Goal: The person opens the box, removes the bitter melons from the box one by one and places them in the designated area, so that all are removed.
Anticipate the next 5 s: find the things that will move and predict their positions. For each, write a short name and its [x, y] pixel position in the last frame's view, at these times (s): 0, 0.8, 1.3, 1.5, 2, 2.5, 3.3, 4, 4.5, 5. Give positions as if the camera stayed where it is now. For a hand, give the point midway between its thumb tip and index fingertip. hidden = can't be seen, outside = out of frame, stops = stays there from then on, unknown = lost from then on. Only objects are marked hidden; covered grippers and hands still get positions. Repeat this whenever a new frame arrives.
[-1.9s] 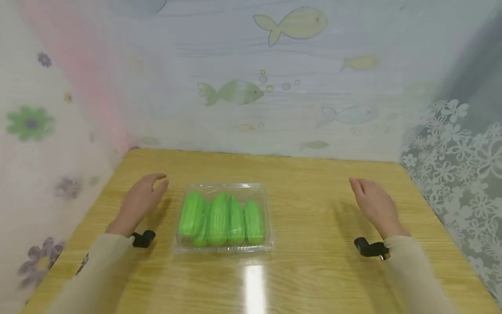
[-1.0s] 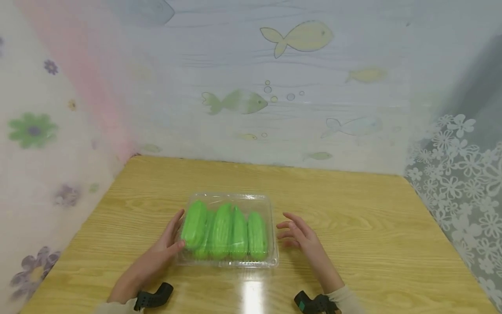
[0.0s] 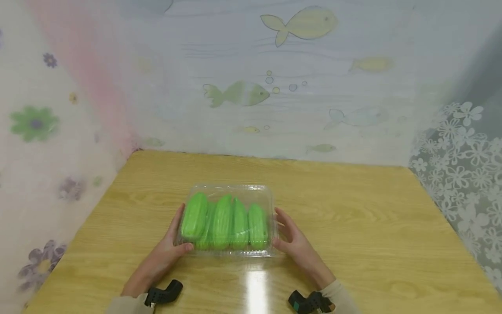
clear plastic clamshell box: [228, 221] [226, 219] [226, 217] [226, 217] [226, 216] [226, 217] [225, 210] stops
right hand: [272, 222] [266, 229] [266, 230] [266, 229] [267, 233] stops

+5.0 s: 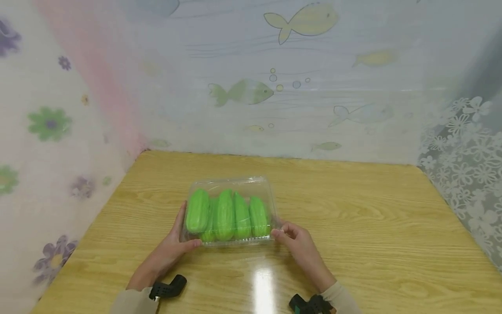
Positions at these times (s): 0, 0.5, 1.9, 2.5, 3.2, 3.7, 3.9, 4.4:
green bitter melon: [225, 215] [225, 215] [222, 204] [222, 207] [222, 206] [223, 216] stops
green bitter melon: [198, 211] [198, 211] [196, 197] [196, 199] [196, 197] [197, 207] stops
right hand: [274, 235] [274, 239] [261, 206] [260, 207] [259, 209] [262, 218] stops

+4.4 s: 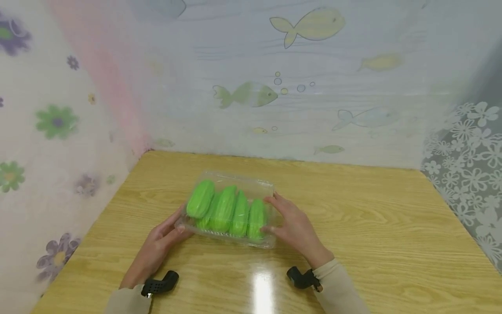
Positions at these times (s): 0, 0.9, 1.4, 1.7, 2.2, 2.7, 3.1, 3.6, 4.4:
clear plastic clamshell box: [229, 209] [231, 211] [229, 214] [230, 222] [229, 225] [228, 224] [227, 220] [228, 212] [228, 210]
green bitter melon: [224, 208] [228, 210] [225, 215] [223, 226] stops
green bitter melon: [200, 199] [202, 201] [199, 207] [194, 220] stops
right hand: [261, 215] [264, 211] [263, 208] [265, 213] [270, 199] [275, 198] [272, 190] [272, 175] [267, 177]

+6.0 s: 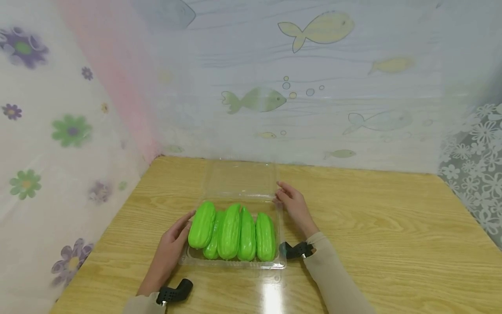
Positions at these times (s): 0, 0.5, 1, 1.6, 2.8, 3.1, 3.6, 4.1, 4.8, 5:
green bitter melon: [230, 231] [230, 231] [230, 231] [230, 231] [230, 231] [230, 231] [227, 231] [227, 231] [234, 222] [239, 218]
right hand: [275, 186] [276, 186] [276, 186] [295, 175] [238, 196] [228, 209] [223, 216] [220, 215] [230, 203] [234, 199]

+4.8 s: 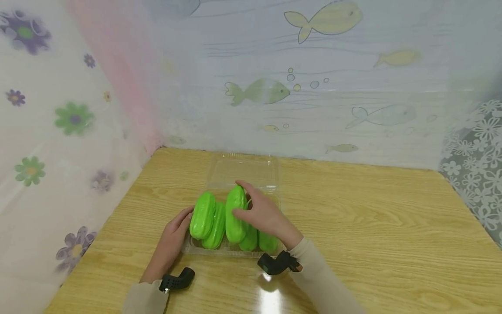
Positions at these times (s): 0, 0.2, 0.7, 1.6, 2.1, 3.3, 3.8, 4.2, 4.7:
green bitter melon: [236, 214] [241, 211] [261, 195] [299, 184] [303, 187] [297, 195] stops
right hand: [232, 195] [237, 191] [260, 176] [299, 166] [302, 170] [295, 182] [291, 184] [292, 183] [298, 182]

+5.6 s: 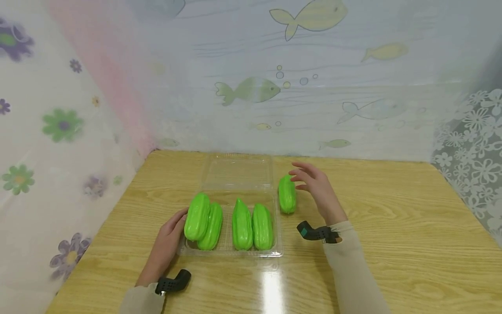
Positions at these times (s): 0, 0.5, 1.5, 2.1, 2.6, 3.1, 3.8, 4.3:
right hand: [292, 167] [271, 171] [231, 188] [212, 199] [203, 204] [199, 207] [193, 209] [195, 205]

